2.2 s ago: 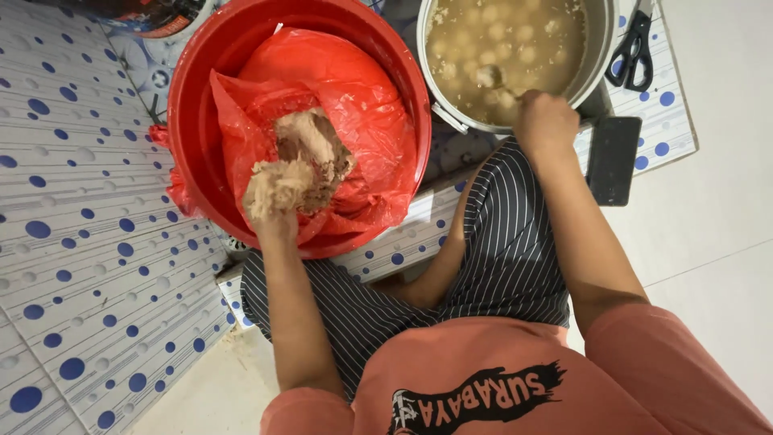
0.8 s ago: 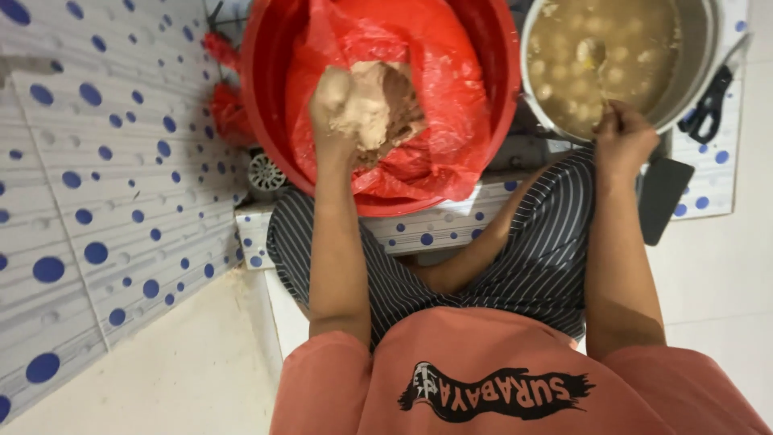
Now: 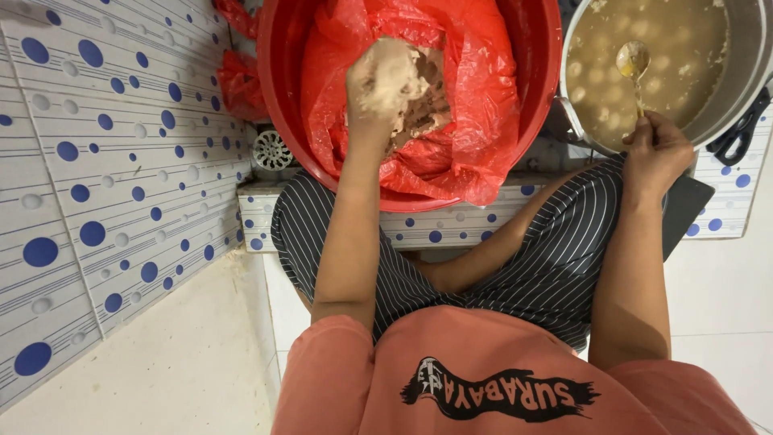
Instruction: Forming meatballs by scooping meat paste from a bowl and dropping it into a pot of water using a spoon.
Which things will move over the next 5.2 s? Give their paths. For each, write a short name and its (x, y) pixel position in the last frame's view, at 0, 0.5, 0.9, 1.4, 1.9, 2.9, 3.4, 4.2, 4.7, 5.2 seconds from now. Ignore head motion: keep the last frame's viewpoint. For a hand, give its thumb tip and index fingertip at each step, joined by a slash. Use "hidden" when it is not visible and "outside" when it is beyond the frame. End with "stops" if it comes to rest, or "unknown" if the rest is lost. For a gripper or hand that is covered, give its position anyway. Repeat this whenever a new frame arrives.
gold spoon: (636, 82) (641, 76) (548, 59) (452, 83) (560, 99) (611, 94) (591, 81) (585, 81) (601, 83) (594, 73)
handful of beige meat paste: (391, 80) (416, 88) (423, 88) (419, 87) (403, 108) (400, 111) (395, 112) (395, 95) (398, 99) (409, 95)
beige meatball: hidden (399, 71) (412, 76) (415, 74) (539, 69) hidden hidden hidden hidden hidden
left hand: (408, 61)/(414, 58) (428, 71)/(428, 58) (443, 91)/(438, 58) (451, 89)/(438, 66) (421, 113)/(411, 108) (407, 123)/(410, 111) (377, 84)/(390, 78) (396, 78)/(394, 83) (400, 88)/(393, 64) (431, 89)/(419, 69)
right hand: (646, 125)/(646, 115) (647, 121)/(648, 109) (584, 109)/(581, 90) (504, 122)/(490, 100) (587, 129)/(576, 139) (617, 138)/(618, 128) (599, 123)/(600, 110) (597, 121)/(596, 109) (605, 122)/(606, 110) (601, 117)/(599, 106)

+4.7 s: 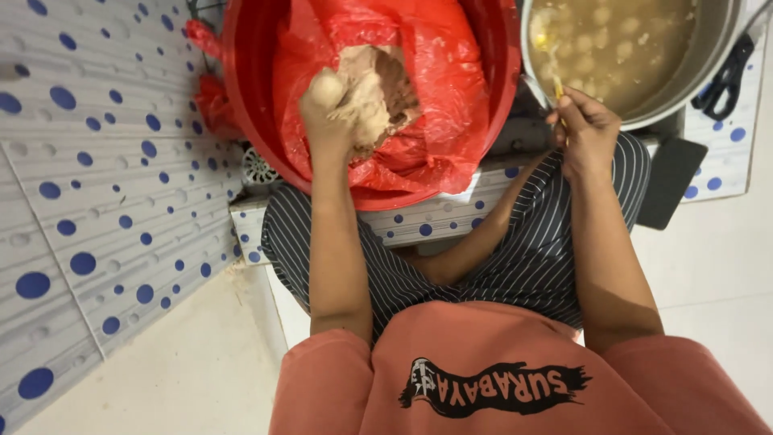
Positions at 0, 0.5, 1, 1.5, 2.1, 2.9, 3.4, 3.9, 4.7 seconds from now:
gold spoon: (552, 60) (543, 52) (540, 52) (524, 40) (378, 78) (584, 40) (645, 17) (662, 44) (585, 54)
handful of beige meat paste: (353, 106) (358, 102) (354, 90) (349, 96) (369, 95) (368, 110) (358, 111) (355, 115) (365, 113)
beige meatball: hidden hidden hidden hidden (358, 81) (568, 16) hidden hidden hidden
left hand: (353, 96)/(342, 73) (379, 94)/(363, 76) (381, 82)/(366, 65) (365, 76)/(365, 69) (394, 82)/(379, 64) (377, 119)/(373, 95) (361, 130)/(367, 106) (363, 113)/(361, 92) (364, 104)/(362, 85)
right hand: (562, 99)/(562, 87) (556, 95)/(554, 84) (554, 95)/(552, 83) (544, 83)/(541, 68) (440, 108)/(421, 91) (600, 67)/(598, 59) (645, 41)/(646, 25) (656, 70)/(659, 58) (590, 96)/(590, 82)

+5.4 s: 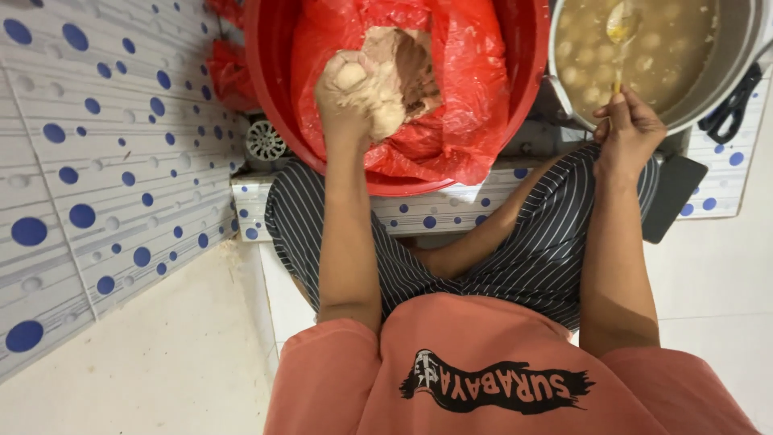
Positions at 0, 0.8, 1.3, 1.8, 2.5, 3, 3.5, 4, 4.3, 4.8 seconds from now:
gold spoon: (621, 53) (621, 48) (618, 50) (562, 28) (422, 72) (512, 93) (657, 51) (649, 54) (596, 67) (602, 58)
handful of beige meat paste: (367, 92) (381, 92) (378, 80) (382, 81) (399, 82) (398, 93) (379, 99) (363, 111) (383, 111) (403, 104)
beige meatball: hidden hidden hidden hidden (388, 67) (488, 65) hidden hidden hidden hidden
left hand: (380, 76)/(368, 63) (395, 80)/(379, 61) (411, 67)/(396, 49) (394, 58)/(395, 52) (425, 74)/(413, 55) (415, 86)/(406, 88) (392, 86)/(383, 82) (369, 124)/(362, 112) (388, 120)/(387, 105) (405, 78)/(405, 60)
right hand: (618, 95)/(618, 84) (618, 93)/(617, 82) (617, 94)/(616, 83) (579, 74)/(580, 57) (478, 108)/(457, 87) (541, 123)/(534, 113) (653, 77)/(656, 62) (642, 91)/(639, 85) (603, 107)/(604, 95) (607, 98)/(606, 86)

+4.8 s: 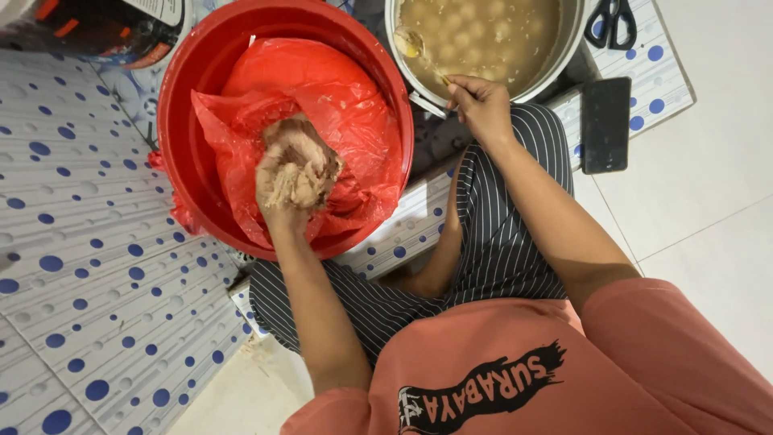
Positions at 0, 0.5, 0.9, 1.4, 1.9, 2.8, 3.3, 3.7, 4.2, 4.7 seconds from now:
gold spoon: (426, 62) (431, 58) (427, 58) (430, 58) (421, 51) (283, 184) (411, 119) (463, 24) (336, 191) (362, 170)
handful of beige meat paste: (296, 182) (298, 184) (299, 186) (296, 178) (284, 184) (297, 182) (301, 181) (297, 185) (288, 183) (291, 166)
beige meatball: hidden hidden hidden hidden hidden (296, 162) (388, 102) (436, 17) stops
left hand: (284, 164)/(278, 150) (285, 167)/(286, 164) (306, 176)/(293, 167) (306, 157)/(295, 157) (297, 172)/(280, 164) (311, 165)/(294, 156) (316, 169)/(310, 177) (312, 167)/(296, 188) (277, 168)/(262, 167) (276, 143)/(273, 146)
right hand: (452, 88)/(447, 79) (454, 86)/(448, 76) (451, 84)/(447, 76) (453, 82)/(450, 72) (446, 81)/(441, 71) (334, 189)/(312, 182) (442, 134)/(438, 137) (481, 56)/(478, 49) (367, 197)/(358, 192) (399, 179)/(394, 173)

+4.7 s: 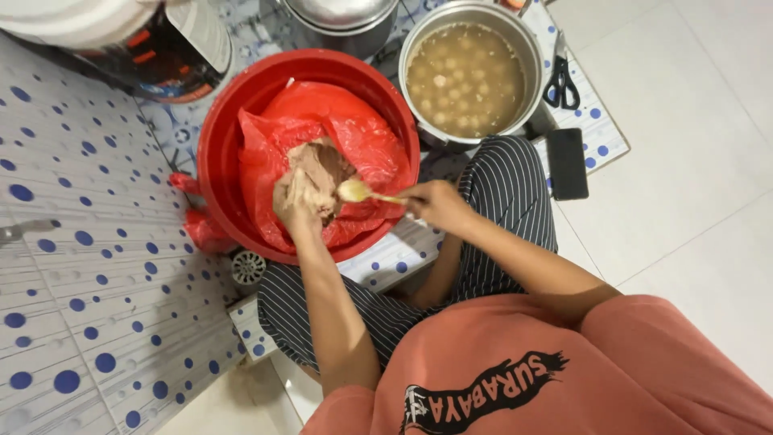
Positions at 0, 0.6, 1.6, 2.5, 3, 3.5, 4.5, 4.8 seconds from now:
gold spoon: (372, 196) (476, 89) (458, 97) (419, 101) (300, 174) (321, 193) (441, 82) (362, 189)
handful of beige meat paste: (307, 192) (310, 178) (292, 193) (287, 195) (305, 190) (310, 196) (303, 207) (304, 201)
left hand: (297, 172)/(293, 174) (305, 162)/(304, 163) (301, 181)/(288, 174) (295, 176)/(293, 169) (318, 181)/(304, 169) (328, 190)/(324, 181) (314, 190)/(302, 203) (298, 186)/(287, 195)
right hand: (404, 204)/(400, 199) (492, 114)/(490, 108) (479, 123)/(476, 114) (447, 127)/(443, 118) (351, 176)/(332, 170) (355, 195)/(345, 196) (461, 112)/(456, 106) (398, 195)/(391, 194)

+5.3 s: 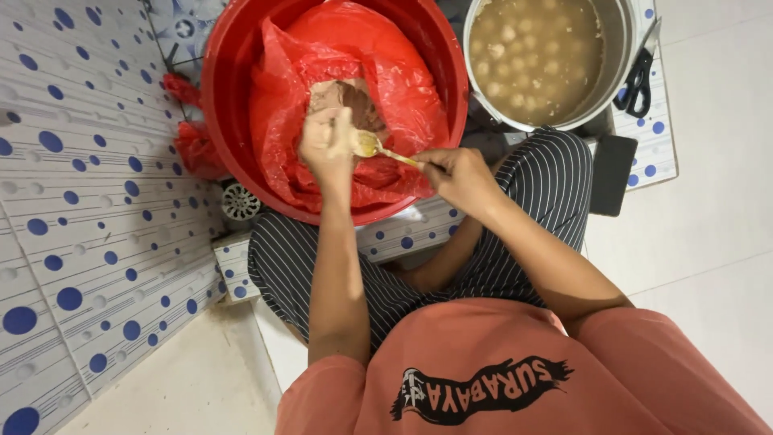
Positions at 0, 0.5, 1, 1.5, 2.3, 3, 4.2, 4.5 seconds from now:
gold spoon: (388, 153) (433, 134) (658, 114) (631, 141) (564, 71) (524, 66) (371, 104) (374, 127)
handful of beige meat paste: (333, 133) (328, 139) (327, 146) (337, 140) (331, 143) (337, 132) (355, 128) (346, 128)
left hand: (350, 111)/(343, 112) (341, 112)/(332, 126) (344, 128)/(327, 123) (333, 123)/(335, 125) (346, 136)/(328, 122) (334, 111)/(339, 109) (376, 117)/(368, 114) (375, 122)/(369, 114)
right hand: (425, 166)/(414, 160) (468, 155)/(459, 147) (642, 149)/(636, 153) (623, 163)/(621, 172) (564, 113)/(548, 119) (536, 108)/(521, 115) (426, 130)/(412, 115) (416, 145)/(404, 141)

